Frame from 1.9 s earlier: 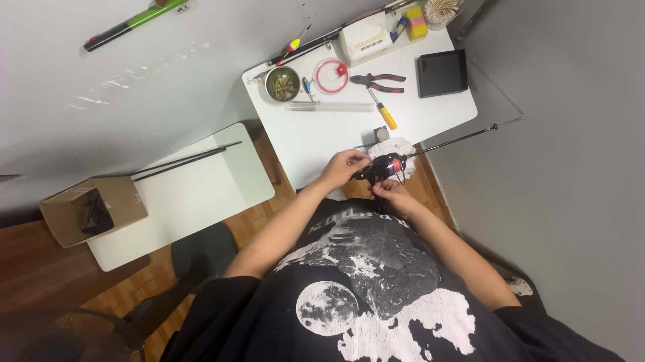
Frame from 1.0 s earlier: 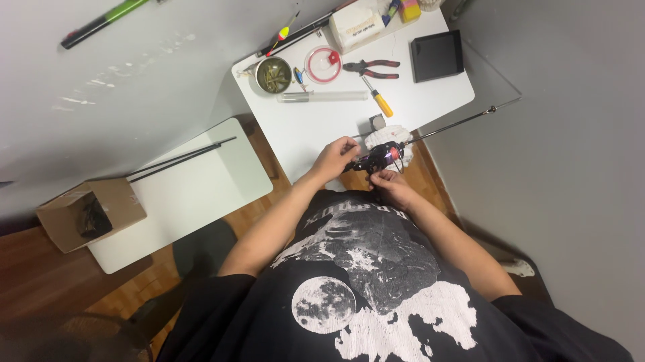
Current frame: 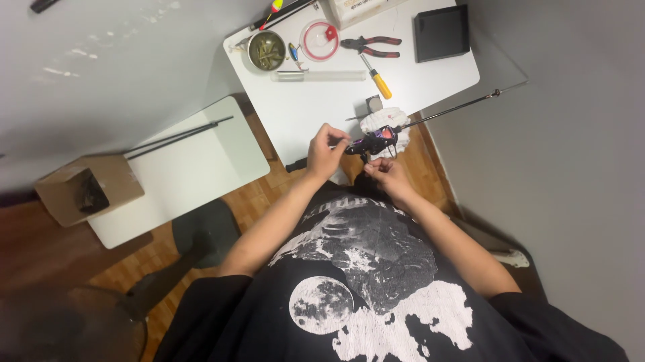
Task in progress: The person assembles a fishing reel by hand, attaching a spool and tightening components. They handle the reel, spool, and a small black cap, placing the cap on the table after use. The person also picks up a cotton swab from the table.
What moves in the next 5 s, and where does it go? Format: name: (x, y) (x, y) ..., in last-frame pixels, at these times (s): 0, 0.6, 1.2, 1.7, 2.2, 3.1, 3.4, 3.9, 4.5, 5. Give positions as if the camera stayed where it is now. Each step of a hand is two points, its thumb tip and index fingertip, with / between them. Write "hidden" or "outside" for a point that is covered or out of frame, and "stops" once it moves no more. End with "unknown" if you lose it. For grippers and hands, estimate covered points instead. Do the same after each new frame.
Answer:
black and purple fishing reel: (376, 142) (379, 124) stops
black reel crank handle: (367, 164) (366, 189) (352, 151) (321, 102) (327, 61) (343, 21) (335, 31) (328, 42) (328, 27) (328, 27)
clear plastic tube with blue label: (319, 76) (319, 76) (319, 76) (319, 76) (319, 76) (332, 83) (329, 84) (330, 74) (331, 75) (328, 67)
left hand: (347, 138)/(340, 138) (336, 169)/(343, 169) (345, 140)/(351, 143) (320, 100)/(326, 106) (332, 77)/(330, 61) (317, 52)/(313, 56) (318, 81)/(315, 81) (322, 81)/(315, 69) (326, 83)/(317, 64) (324, 66)/(316, 57)
right hand: (367, 167)/(367, 168) (368, 195)/(371, 194) (355, 168)/(356, 153) (331, 111)/(332, 92) (353, 58)/(357, 52) (360, 27)/(359, 30) (358, 24)/(357, 33) (341, 41)/(344, 33) (362, 38)/(359, 28) (434, 40)/(435, 36)

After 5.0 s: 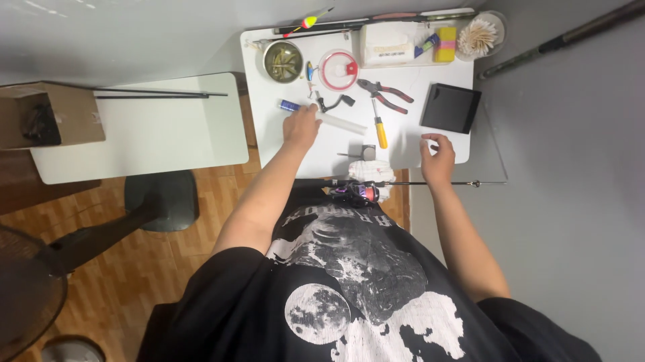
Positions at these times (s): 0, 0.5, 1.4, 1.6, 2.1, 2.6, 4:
yellow-handled screwdriver: (380, 127) (380, 127) (380, 127) (380, 127) (380, 118) (411, 123) (371, 118)
small black cap: hidden hidden hidden (310, 147) (310, 100) (310, 89) (309, 110)
left hand: (319, 122)/(315, 111) (315, 111)/(307, 101) (307, 151)/(315, 139) (317, 149)/(312, 132) (318, 103)/(318, 94) (305, 94)/(311, 79) (295, 194)/(296, 184)
right hand: (423, 141)/(425, 137) (430, 153)/(431, 150) (398, 153)/(402, 145) (379, 144)/(387, 129) (378, 137)/(384, 122) (401, 147)/(406, 135) (374, 128)/(371, 119)

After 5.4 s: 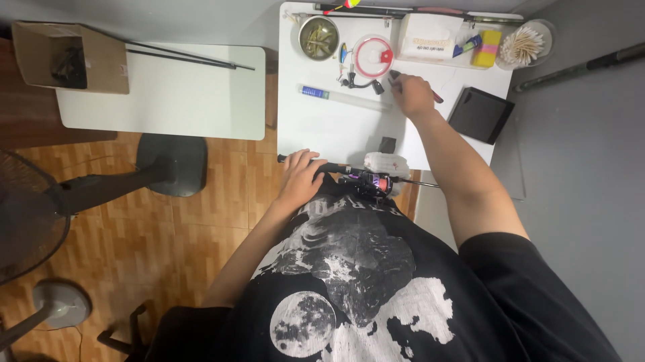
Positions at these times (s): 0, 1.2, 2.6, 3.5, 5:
black and purple fishing reel: (373, 183) (353, 196) (353, 187) stops
left hand: (322, 175)/(325, 162) (347, 211)/(357, 183) (351, 197)/(357, 177) (351, 189)/(351, 176) (350, 185)/(348, 168)
right hand: (394, 90)/(395, 86) (380, 197)/(381, 187) (367, 192)/(368, 183) (372, 191)/(371, 186) (364, 201)/(366, 197)

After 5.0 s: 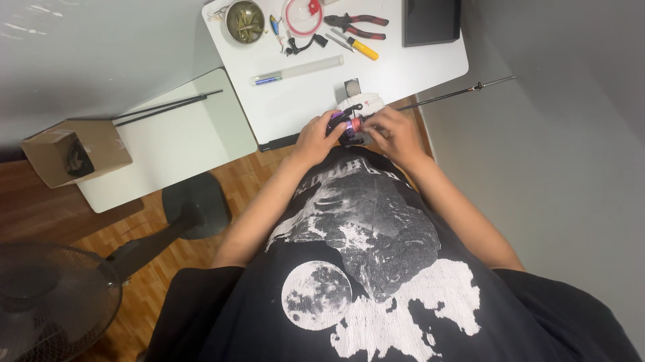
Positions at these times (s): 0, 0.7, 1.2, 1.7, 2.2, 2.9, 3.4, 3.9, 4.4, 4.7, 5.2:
right hand: (364, 134)/(363, 128) (381, 133)/(378, 133) (375, 142)/(372, 142) (377, 149)/(375, 155) (369, 103)/(368, 109) (368, 138)/(369, 140) (369, 123)/(367, 129) (365, 116)/(372, 119) (363, 135)/(367, 133) (378, 130)/(382, 134) (374, 120)/(374, 129)

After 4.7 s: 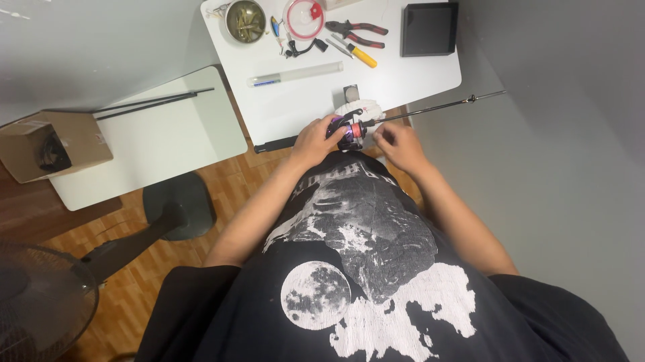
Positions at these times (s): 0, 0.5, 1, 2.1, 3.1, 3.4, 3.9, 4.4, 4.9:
clear plastic tube with blue label: (296, 73) (296, 73) (296, 73) (296, 73) (296, 73) (296, 73) (296, 73) (304, 100) (299, 34)
left hand: (346, 129)/(338, 118) (346, 129)/(339, 118) (347, 129)/(340, 119) (347, 130)/(341, 120) (345, 128)/(339, 119) (345, 127)/(338, 119) (345, 126)/(339, 119) (296, 106)/(303, 95) (294, 47)/(294, 36)
right hand: (374, 136)/(378, 140) (371, 126)/(370, 135) (368, 135)/(368, 128) (369, 137)/(365, 125) (370, 133)/(367, 121) (369, 135)/(365, 122) (367, 129)/(368, 126) stops

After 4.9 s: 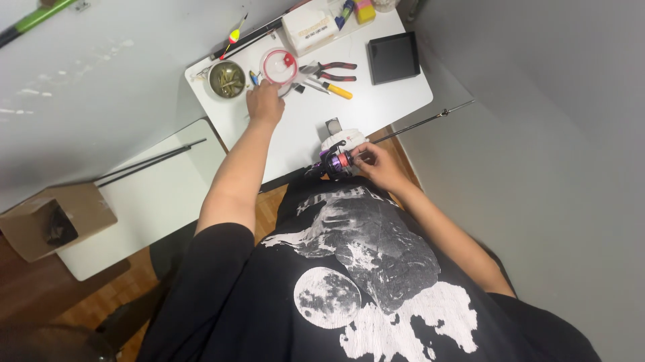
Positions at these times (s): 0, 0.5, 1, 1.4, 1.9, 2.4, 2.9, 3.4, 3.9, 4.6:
black and purple fishing reel: (336, 162) (336, 162) (336, 162) (337, 167) (341, 169) (338, 168) (341, 170) (345, 169) (347, 169) (351, 171)
clear plastic tube with blue label: (282, 90) (287, 80) (287, 78) (287, 93) stops
left hand: (279, 100)/(278, 91) (275, 82)/(278, 79) (277, 84)/(279, 73) (311, 117)/(308, 102) (344, 183)/(331, 152) (348, 177)/(331, 149) (352, 179)/(335, 154) (352, 181)/(350, 156) (353, 178)/(348, 156) (358, 181)/(354, 155)

